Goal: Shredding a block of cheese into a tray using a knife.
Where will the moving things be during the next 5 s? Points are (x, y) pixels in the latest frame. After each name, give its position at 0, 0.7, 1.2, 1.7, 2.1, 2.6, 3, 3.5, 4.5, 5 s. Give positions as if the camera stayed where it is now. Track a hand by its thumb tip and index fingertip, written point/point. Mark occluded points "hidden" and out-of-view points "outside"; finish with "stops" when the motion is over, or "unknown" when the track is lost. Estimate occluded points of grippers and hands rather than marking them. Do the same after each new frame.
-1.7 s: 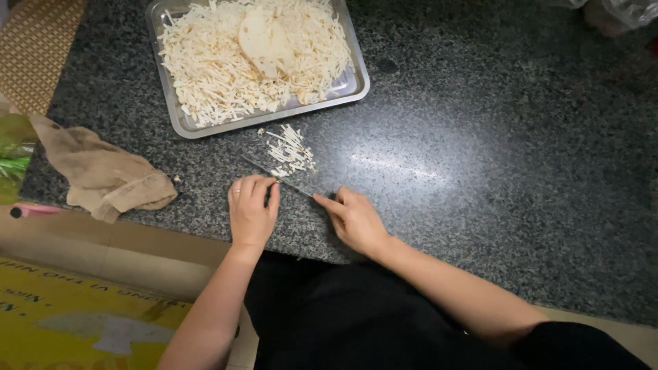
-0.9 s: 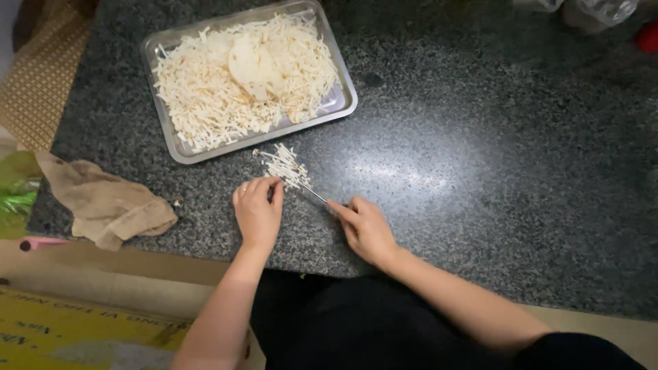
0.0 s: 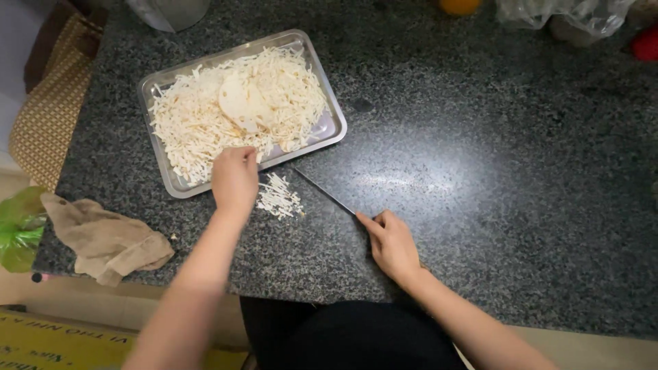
long knife with dark handle: (347, 209) (339, 213) (295, 239) (298, 244) (295, 242) (291, 239) (293, 243) (286, 240) (276, 231) (295, 243)
small white cheese piece: (258, 156) (248, 181) (245, 221) stops
left hand: (252, 156)/(253, 153) (243, 186)/(241, 186) (243, 230)/(240, 228) (245, 229)/(242, 226) (245, 229)/(243, 228) (245, 229)/(241, 229) (250, 230)/(245, 229) (250, 229)/(247, 229) (252, 230)/(248, 229) (246, 228)/(244, 229)
right hand: (372, 231)/(357, 217) (367, 236)/(350, 222) (322, 259)/(305, 246) (325, 258)/(300, 244) (317, 255)/(295, 244) (320, 253)/(297, 241) (322, 260)/(301, 248) (316, 255)/(293, 239) (301, 249)/(279, 234) (324, 257)/(303, 244)

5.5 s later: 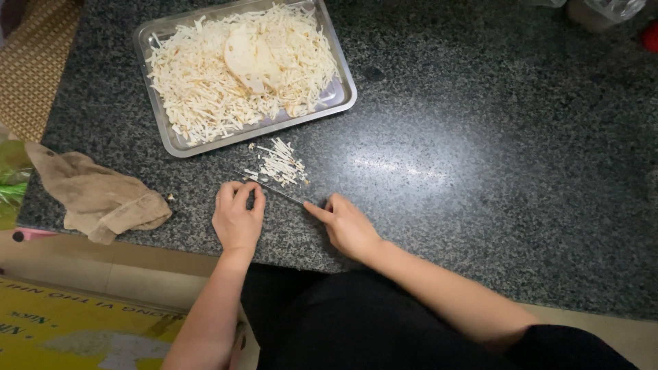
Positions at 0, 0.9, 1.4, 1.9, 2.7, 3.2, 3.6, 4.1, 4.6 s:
long knife with dark handle: (301, 203) (333, 200) (370, 175) (374, 165) (374, 164) (364, 177) (324, 220) (310, 215) (307, 218)
small white cheese piece: hidden hidden hidden hidden hidden (259, 163) (247, 199) (255, 201) (252, 202)
left hand: (257, 191)/(255, 190) (266, 189)/(267, 184) (301, 108)/(301, 106) (301, 109)/(292, 105) (289, 102)/(283, 95) (267, 164)/(267, 159) (242, 209)/(243, 203) (250, 209)/(251, 204) (258, 207)/(248, 199)
right hand: (328, 220)/(306, 205) (356, 224)/(342, 208) (383, 195)/(380, 185) (391, 178)/(385, 181) (392, 179)/(387, 181) (381, 197)/(377, 191) (337, 231)/(335, 223) (331, 232)/(322, 221) (328, 235)/(319, 224)

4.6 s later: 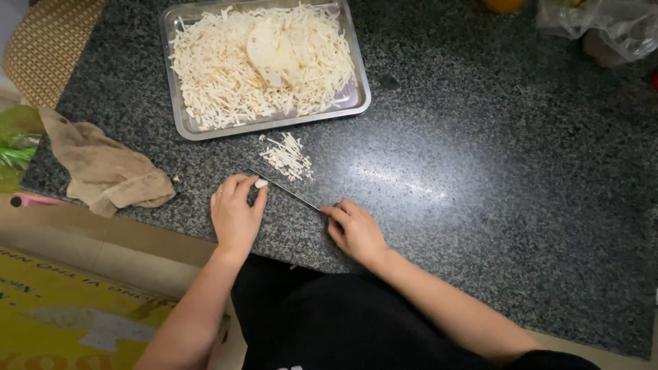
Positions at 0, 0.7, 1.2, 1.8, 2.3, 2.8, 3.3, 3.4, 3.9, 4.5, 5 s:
right hand: (332, 225)/(324, 213) (332, 223)/(324, 212) (332, 225)/(324, 214) (331, 229)/(319, 213) (332, 231)/(314, 210) (331, 229)/(314, 208) (336, 235)/(320, 214) (336, 232)/(318, 213) (326, 228)/(309, 206) (338, 233)/(321, 214) (335, 232)/(320, 210)

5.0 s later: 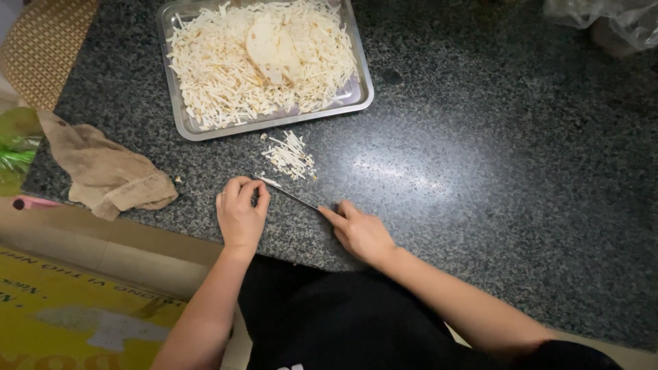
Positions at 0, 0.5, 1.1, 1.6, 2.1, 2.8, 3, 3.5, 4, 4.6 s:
long knife with dark handle: (314, 208) (344, 199) (370, 175) (386, 148) (381, 148) (394, 149) (401, 155) (406, 146) stops
flat oval cheese slice with holes: (263, 46) (263, 46) (263, 46) (263, 46) (263, 47) (258, 170) (271, 159) (297, 152) stops
left hand: (261, 189)/(262, 188) (290, 178)/(301, 167) (288, 152)/(290, 142) (273, 43)/(265, 10) (266, 39)/(259, 10) (251, 164)/(245, 153) (280, 157)/(261, 135) outside/(632, 88) (431, 112)/(455, 109) (292, 138)/(291, 137)
right hand: (338, 230)/(322, 209) (360, 217)/(346, 199) (390, 199)/(379, 182) (403, 157)/(397, 175) (399, 158)/(394, 175) (406, 166)/(400, 170) (405, 178)/(408, 165) (586, 159)/(561, 132) (517, 122)/(466, 94) (403, 135)/(393, 141)

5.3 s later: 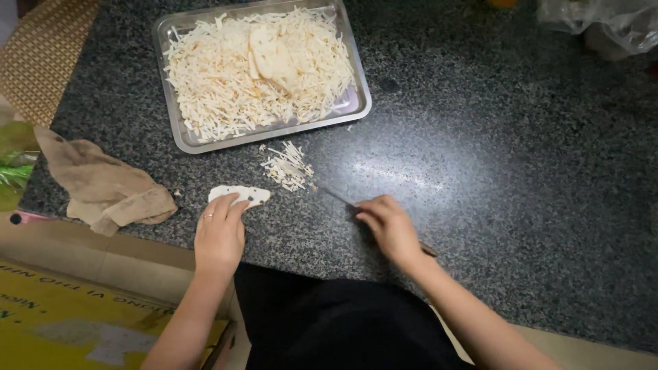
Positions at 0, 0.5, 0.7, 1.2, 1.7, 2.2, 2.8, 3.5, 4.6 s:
long knife with dark handle: (352, 206) (302, 198) (303, 202) (298, 207) (289, 198) (299, 209) (289, 203) (290, 209) (281, 206)
flat oval cheese slice with holes: (239, 195) (224, 196) (230, 186) (232, 179) (233, 178) (232, 178) (230, 178) stops
left hand: (239, 215)/(247, 202) (254, 208)/(258, 196) (261, 199)/(264, 187) (263, 194)/(264, 187) (264, 193)/(265, 186) (260, 193)/(260, 187) (260, 194)/(261, 188) (256, 193)/(256, 188) (252, 194)/(253, 186)
right hand: (358, 215)/(358, 206) (321, 213)/(314, 205) (321, 219)/(314, 207) (323, 226)/(312, 213) (311, 219)/(300, 206) (318, 230)/(309, 215) (310, 224)/(299, 210) (308, 230)/(298, 214) (300, 229)/(291, 213)

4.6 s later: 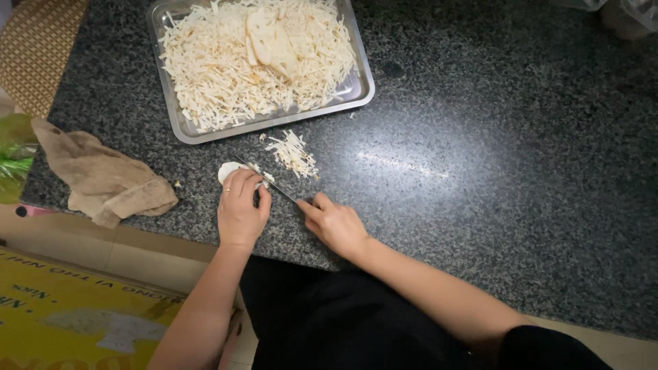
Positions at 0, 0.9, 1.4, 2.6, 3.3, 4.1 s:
long knife with dark handle: (290, 198) (291, 201) (307, 196) (298, 204) (305, 199) (288, 199)
right hand: (310, 220)/(300, 204) (312, 226)/(302, 208) (323, 220)/(316, 204) (318, 226)/(309, 212) (323, 222)/(315, 206) (307, 221)/(297, 205)

